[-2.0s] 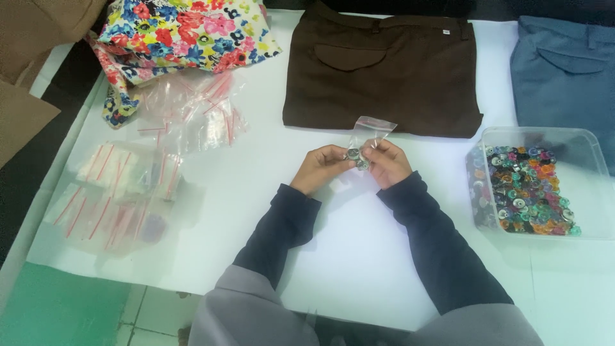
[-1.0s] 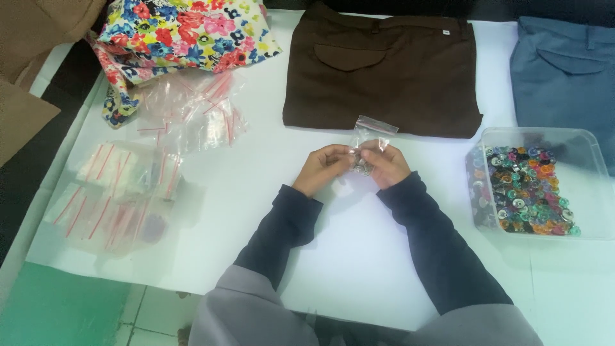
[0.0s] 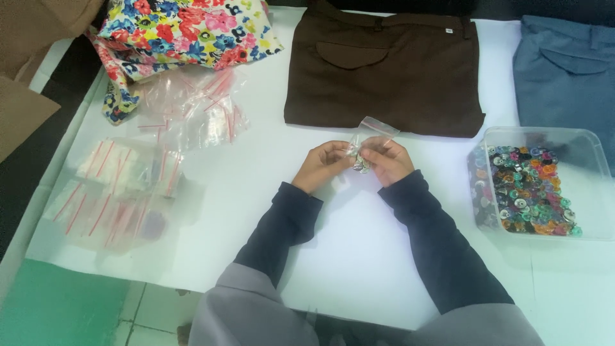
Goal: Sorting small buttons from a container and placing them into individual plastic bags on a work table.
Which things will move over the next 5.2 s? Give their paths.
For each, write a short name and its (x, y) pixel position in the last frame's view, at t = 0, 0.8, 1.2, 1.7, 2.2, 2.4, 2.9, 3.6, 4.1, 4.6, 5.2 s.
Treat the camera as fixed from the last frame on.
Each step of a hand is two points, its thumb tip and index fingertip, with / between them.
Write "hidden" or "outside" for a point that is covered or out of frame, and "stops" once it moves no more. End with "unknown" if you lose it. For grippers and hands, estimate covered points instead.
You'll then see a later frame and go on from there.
small zip bag of silver buttons: (368, 146) (340, 137) (343, 142) (357, 158) (352, 167) (351, 168) (348, 179) (216, 187) (6, 205) (45, 237) (49, 242)
left hand: (353, 162)/(353, 147) (349, 158)/(344, 143) (347, 149)/(345, 145) (347, 149)/(348, 144) (342, 144)/(344, 146) (340, 143)/(342, 150) (346, 153)/(344, 156) (231, 175)/(232, 174) (45, 184)/(36, 184) (64, 229)/(58, 223) (70, 242)/(64, 234)
right hand: (359, 152)/(361, 144) (359, 159)/(357, 146) (363, 152)/(358, 142) (365, 147)/(364, 147) (369, 143)/(368, 149) (369, 143)/(369, 150) (354, 154)/(353, 150) (249, 167)/(245, 164) (65, 166)/(48, 164) (78, 208)/(67, 208) (118, 220)/(91, 208)

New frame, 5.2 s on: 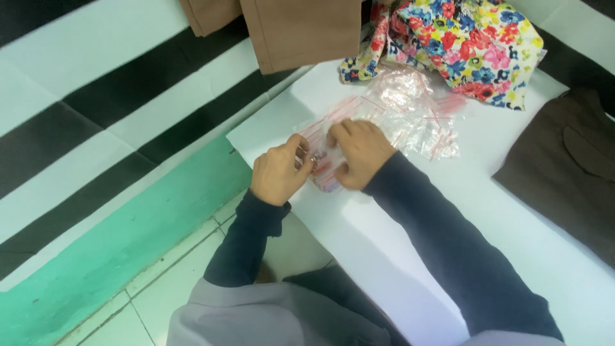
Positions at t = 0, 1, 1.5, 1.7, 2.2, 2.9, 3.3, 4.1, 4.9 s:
clear plastic box of filled zip bags: (341, 149) (341, 149) (341, 149) (341, 149) (341, 149) (338, 152) (419, 199) (451, 205) (451, 205)
left hand: (308, 160)/(307, 152) (317, 157)/(311, 151) (355, 185)/(348, 174) (376, 212)/(375, 209) (366, 204)/(367, 188) (329, 180)/(291, 157) (358, 201)/(361, 182) (463, 167)/(463, 161) (481, 202)/(488, 187)
right hand: (342, 167)/(333, 145) (338, 162)/(328, 157) (376, 153)/(376, 143) (378, 174)/(380, 175) (365, 194)/(364, 180) (373, 173)/(391, 140) (462, 213)/(469, 207) (455, 197)/(460, 182) (495, 192)/(495, 184)

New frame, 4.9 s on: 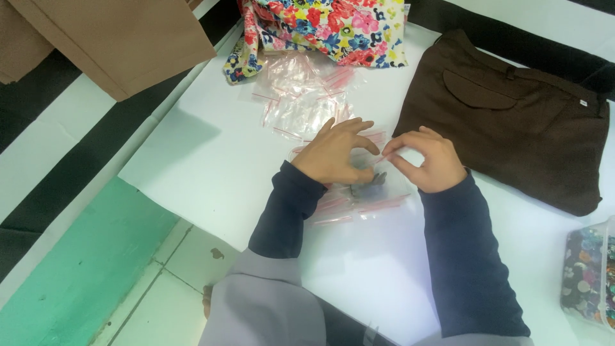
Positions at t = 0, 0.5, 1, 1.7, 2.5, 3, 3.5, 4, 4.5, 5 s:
left hand: (371, 175)/(377, 157) (356, 153)/(358, 128) (360, 158)/(371, 136) (369, 150)/(378, 146) (377, 152)/(390, 122) (365, 162)/(366, 151) (366, 159)/(367, 153) (369, 153)/(366, 149) (370, 165)/(366, 155) (369, 166)/(369, 156)
right hand: (388, 159)/(385, 152) (386, 176)/(382, 168) (391, 171)/(386, 167) (391, 171)/(386, 165) (389, 164)/(387, 158) (402, 206)/(406, 170) (397, 181)/(391, 174) (400, 191)/(392, 188) (398, 180)/(392, 177) (396, 182)/(392, 181)

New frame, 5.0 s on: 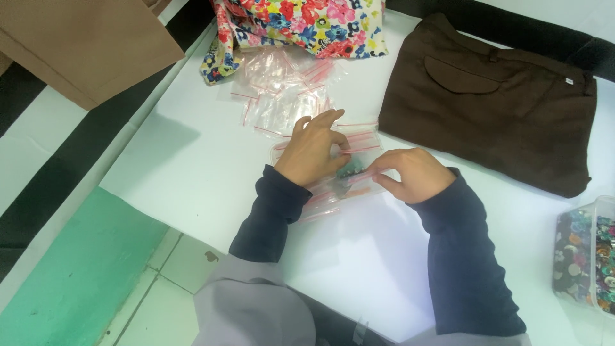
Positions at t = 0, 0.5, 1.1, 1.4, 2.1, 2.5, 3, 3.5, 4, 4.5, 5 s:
left hand: (345, 161)/(344, 151) (343, 154)/(350, 127) (331, 144)/(337, 138) (343, 144)/(336, 141) (331, 146)/(331, 140) (342, 150)/(358, 108) (345, 184)/(350, 144) (338, 164)/(347, 148) (336, 160)/(343, 131) (332, 159)/(340, 140) (334, 160)/(336, 128)
right hand: (373, 176)/(370, 175) (390, 192)/(378, 164) (380, 142)/(377, 127) (382, 161)/(380, 121) (378, 130)/(374, 121) (366, 169)/(362, 138) (368, 154)/(365, 148) (372, 158)/(368, 141) (376, 159)/(377, 131) (369, 142)/(365, 138) (375, 159)/(374, 130)

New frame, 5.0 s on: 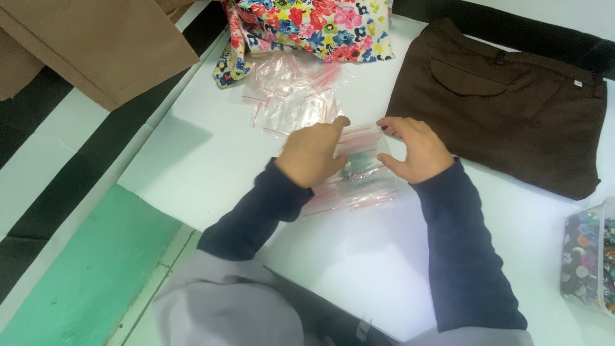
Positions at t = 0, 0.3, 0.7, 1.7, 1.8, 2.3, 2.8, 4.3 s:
left hand: (341, 155)/(344, 125) (296, 173)/(293, 150) (293, 180)/(290, 170) (289, 154)/(292, 148) (290, 154)/(293, 147) (292, 162)/(295, 138) (291, 171)/(288, 165) (293, 166)/(295, 157)
right hand: (381, 155)/(381, 128) (355, 176)/(348, 152) (338, 187)/(319, 151) (326, 152)/(318, 126) (322, 156)/(316, 125) (323, 160)/(300, 138) (318, 146)/(315, 141) (306, 153)/(302, 133)

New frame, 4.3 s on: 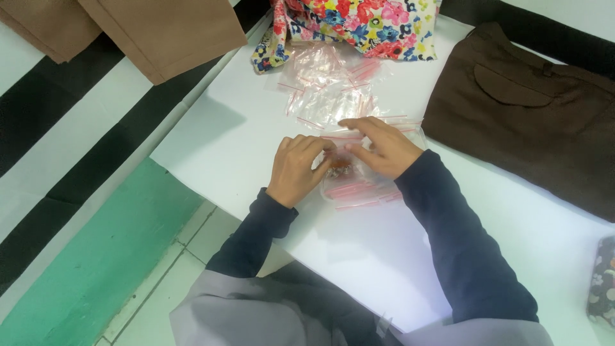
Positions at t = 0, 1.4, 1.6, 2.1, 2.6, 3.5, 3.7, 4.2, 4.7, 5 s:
left hand: (329, 158)/(333, 149) (330, 151)/(327, 133) (342, 164)/(330, 140) (352, 168)/(346, 165) (345, 165)/(345, 159) (354, 187)/(347, 177) (343, 182)/(344, 176) (339, 156)/(339, 150) (338, 156)/(340, 151) (334, 150)/(338, 144)
right hand: (346, 146)/(343, 125) (353, 145)/(348, 137) (355, 137)/(350, 130) (357, 138)/(351, 133) (358, 142)/(353, 137) (368, 142)/(349, 127) (367, 143)/(348, 133) (361, 154)/(347, 142) (357, 152)/(348, 143) (356, 152)/(345, 140)

